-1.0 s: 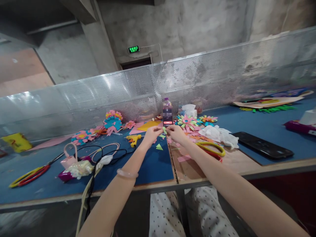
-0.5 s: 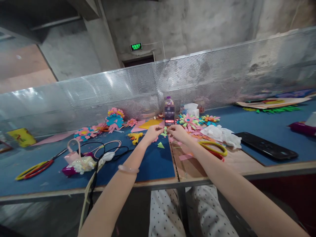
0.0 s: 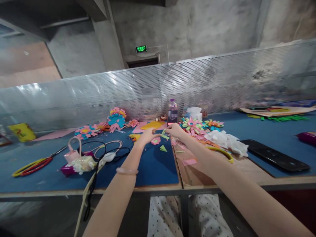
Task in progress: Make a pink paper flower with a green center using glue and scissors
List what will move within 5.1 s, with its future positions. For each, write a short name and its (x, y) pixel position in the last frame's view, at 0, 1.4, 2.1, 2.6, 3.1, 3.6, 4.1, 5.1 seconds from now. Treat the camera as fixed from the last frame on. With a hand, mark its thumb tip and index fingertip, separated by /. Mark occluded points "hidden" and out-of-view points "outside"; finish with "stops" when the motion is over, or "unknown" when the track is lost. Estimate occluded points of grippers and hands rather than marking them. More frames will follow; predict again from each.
red and yellow handled scissors: (219, 153) (219, 153) (219, 153) (219, 153) (204, 153) (195, 138) (193, 131) (191, 142)
folded green paper triangle: (163, 149) (163, 149) (163, 147) (162, 134) (167, 129) (183, 129) (187, 130) (166, 117)
left hand: (161, 136)/(160, 133) (160, 137)/(160, 129) (158, 135)/(158, 134) (162, 133)/(161, 131) (166, 130)/(164, 129) (181, 131)/(179, 130) (185, 130)/(181, 128) (166, 118)/(164, 118)
right hand: (163, 132)/(164, 130) (163, 130)/(164, 130) (159, 142)/(160, 142) (161, 132)/(162, 131) (207, 157)/(214, 159) (195, 142)/(197, 147) (193, 134)/(195, 135) (187, 144)/(189, 145)

